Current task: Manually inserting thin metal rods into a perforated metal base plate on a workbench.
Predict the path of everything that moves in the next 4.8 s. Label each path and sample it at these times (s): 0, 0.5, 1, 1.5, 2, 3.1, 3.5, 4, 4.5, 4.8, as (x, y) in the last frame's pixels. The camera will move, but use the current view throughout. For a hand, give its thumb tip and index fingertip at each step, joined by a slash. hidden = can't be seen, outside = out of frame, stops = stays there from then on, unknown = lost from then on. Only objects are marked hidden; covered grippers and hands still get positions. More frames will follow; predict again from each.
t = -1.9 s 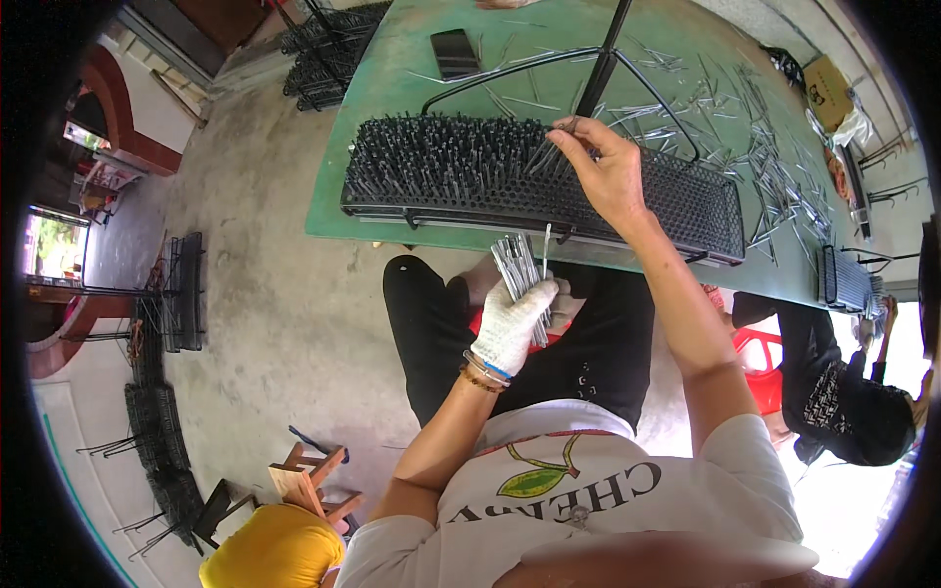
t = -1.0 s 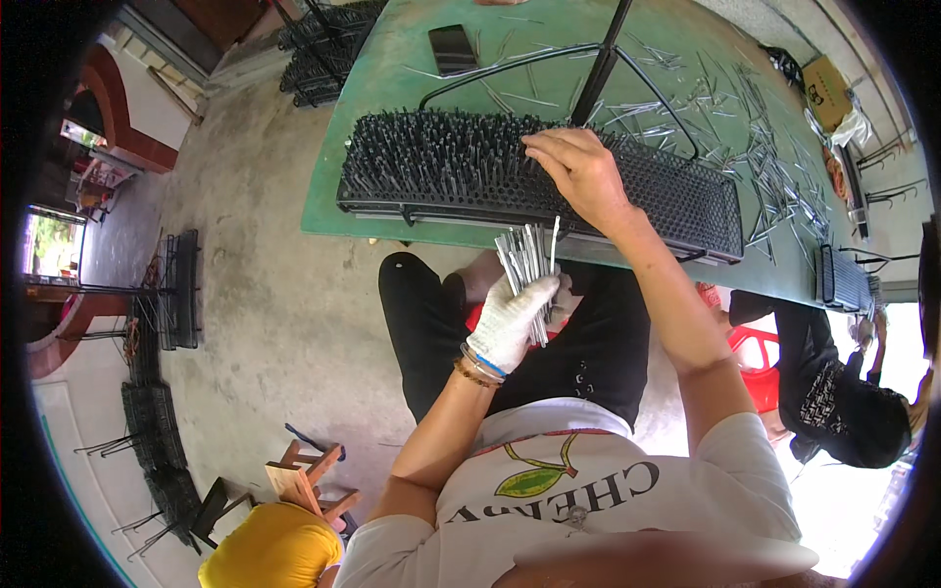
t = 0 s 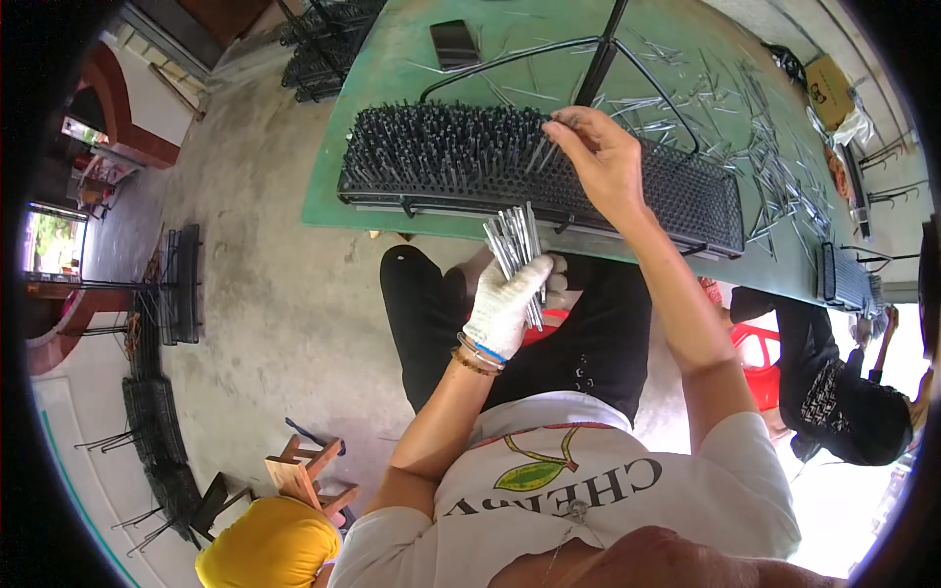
bundle of thin metal rods: (518, 251) (518, 252) (521, 256) (515, 247) (533, 240) (521, 243) (499, 248) stops
left hand: (544, 262)/(548, 253) (542, 266)/(541, 250) (546, 274)/(546, 260) (538, 261)/(542, 249) (558, 250)/(561, 242) (545, 255)/(550, 241) (523, 252)/(528, 246) (520, 252)/(526, 244) (525, 256)/(528, 244) (531, 256)/(533, 239)
right hand: (553, 131)/(557, 119) (538, 146)/(542, 127) (536, 156)/(533, 133) (535, 189)/(538, 170) (582, 123)/(580, 112) (533, 210)/(533, 205) (545, 147)/(546, 143) (531, 129)/(536, 122) (510, 159)/(503, 134) (515, 208)/(516, 204)

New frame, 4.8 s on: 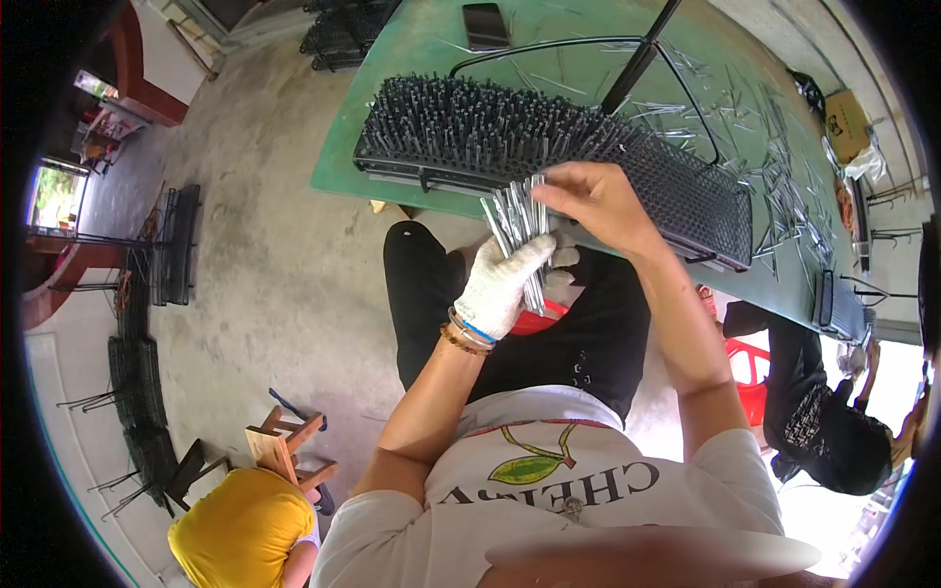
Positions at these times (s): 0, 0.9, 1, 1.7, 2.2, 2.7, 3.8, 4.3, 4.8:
left hand: (549, 243)/(551, 227) (547, 246)/(551, 240) (547, 248)/(552, 240) (557, 255)/(559, 246) (548, 245)/(561, 238) (538, 242)/(544, 232) (533, 238)/(537, 232) (535, 243)/(537, 233) (544, 246)/(549, 233)
right hand: (537, 193)/(538, 189) (591, 128)/(587, 116) (591, 129)/(586, 117) (582, 149)/(582, 126) (582, 151)/(584, 132) (545, 196)/(542, 197) (540, 145)/(537, 120) (530, 173)/(540, 156) (540, 201)/(540, 203)

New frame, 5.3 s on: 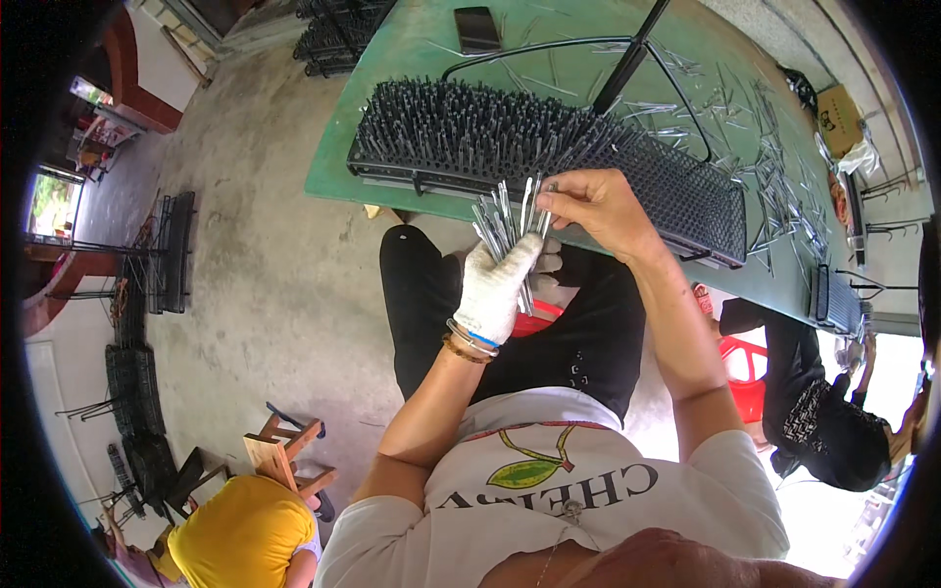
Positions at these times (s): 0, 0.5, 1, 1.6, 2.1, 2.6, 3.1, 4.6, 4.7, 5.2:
left hand: (535, 240)/(539, 230) (533, 241)/(538, 237) (536, 245)/(542, 238) (525, 246)/(532, 239) (521, 252)/(530, 246) (519, 245)/(534, 239) (522, 242)/(536, 239) (527, 247)/(542, 254) (525, 248)/(538, 246) (535, 246)/(548, 243)
right hand: (543, 198)/(537, 196) (571, 136)/(571, 124) (558, 153)/(556, 133) (546, 180)/(541, 168) (526, 137)/(533, 120) (509, 158)/(503, 132) (513, 150)/(507, 130) (535, 161)/(540, 136) (537, 158)/(538, 139) (527, 201)/(529, 203)

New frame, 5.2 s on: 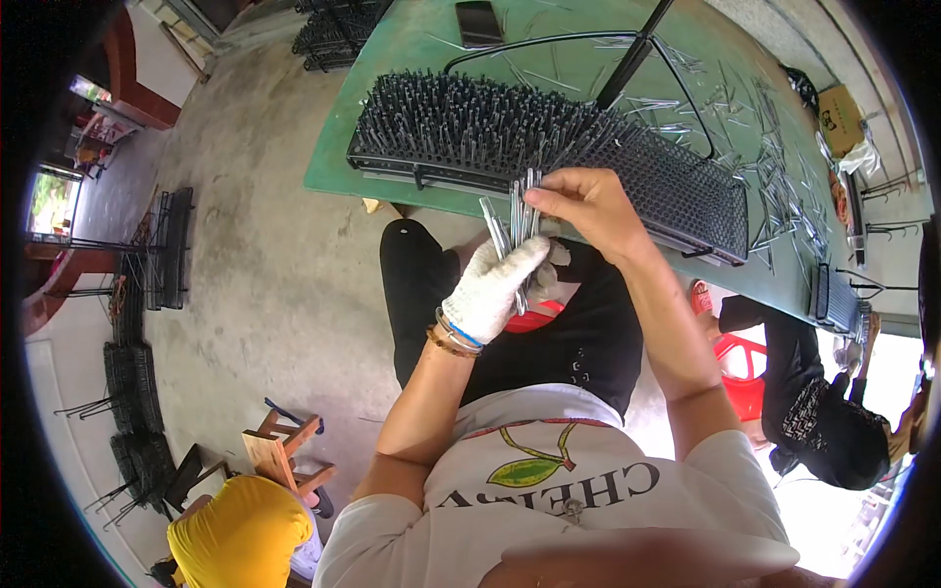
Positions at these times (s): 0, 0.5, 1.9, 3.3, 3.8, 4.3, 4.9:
bundle of thin metal rods: (513, 235) (501, 237) (504, 238) (492, 228) (497, 227) (495, 224) (532, 233)
left hand: (539, 241)/(551, 238) (525, 246)/(534, 250) (524, 252)/(536, 252) (510, 236)/(520, 245) (514, 239)/(528, 240) (517, 239)/(532, 239) (557, 248)/(570, 254)
right hand: (530, 196)/(533, 197) (544, 127)/(549, 115) (503, 150)/(502, 126) (538, 135)/(541, 123) (531, 141)/(533, 125) (534, 162)/(534, 146) (617, 141)/(606, 141)

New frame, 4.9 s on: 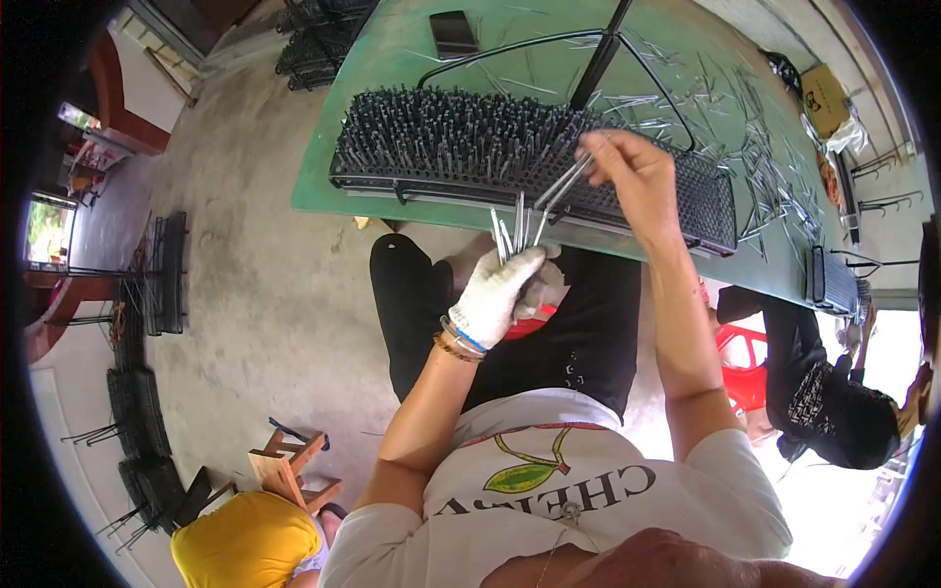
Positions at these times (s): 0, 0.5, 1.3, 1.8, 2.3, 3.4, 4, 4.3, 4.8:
bundle of thin metal rods: (515, 240) (518, 240) (502, 231) (499, 235) (505, 236) (546, 231) (583, 213) stops
left hand: (539, 253)/(554, 258) (539, 256)/(547, 257) (524, 245)/(538, 246) (522, 247)/(527, 257) (524, 250)/(525, 257) (564, 246)/(570, 258) (593, 227)/(604, 230) stops
right hand: (592, 142)/(582, 142) (540, 160)/(540, 142) (523, 201)/(529, 191) (547, 140)/(553, 124) (539, 146)/(544, 133) (567, 205)/(565, 217) (630, 114)/(628, 101) (603, 119)/(605, 106) (594, 135)/(593, 120)

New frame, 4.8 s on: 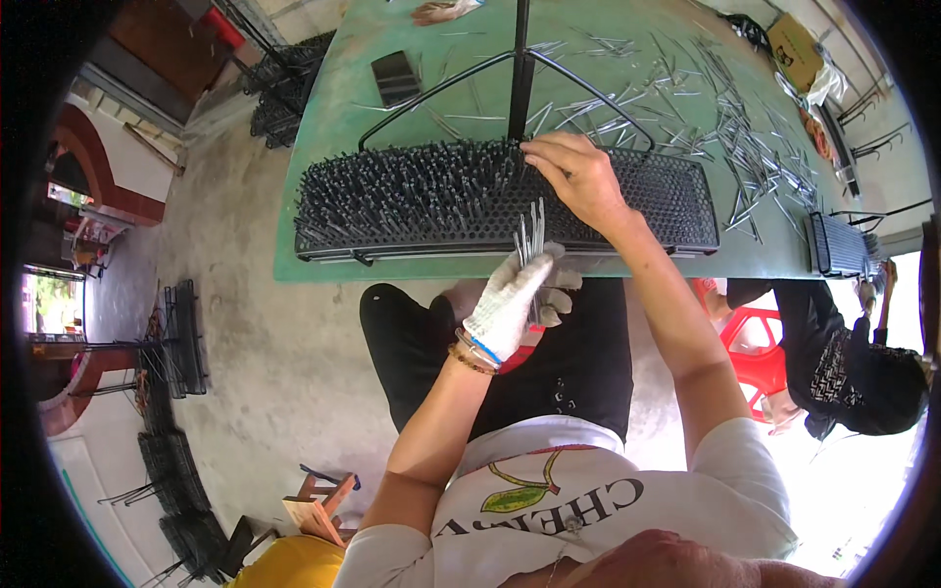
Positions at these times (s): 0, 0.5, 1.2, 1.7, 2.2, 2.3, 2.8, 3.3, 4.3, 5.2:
bundle of thin metal rods: (531, 245) (527, 249) (534, 254) (538, 253) (544, 255) (544, 255) (547, 256) (557, 254) stops
left hand: (544, 260)/(557, 254) (549, 255)/(562, 251) (555, 263)/(570, 266) (561, 265)/(575, 268) (564, 266)/(580, 268) (565, 265)/(581, 267) (567, 268)/(582, 269) (573, 272)/(581, 269) (565, 263)/(578, 261) (566, 268)/(582, 265)
right hand: (534, 160)/(530, 145) (552, 206)/(555, 216) (601, 117)/(607, 108) (602, 124)/(606, 111) (598, 132)/(601, 121) (595, 133)/(598, 122) (595, 127)/(601, 117) (577, 138)/(579, 120) (593, 134)/(592, 122) (604, 147)/(601, 146)

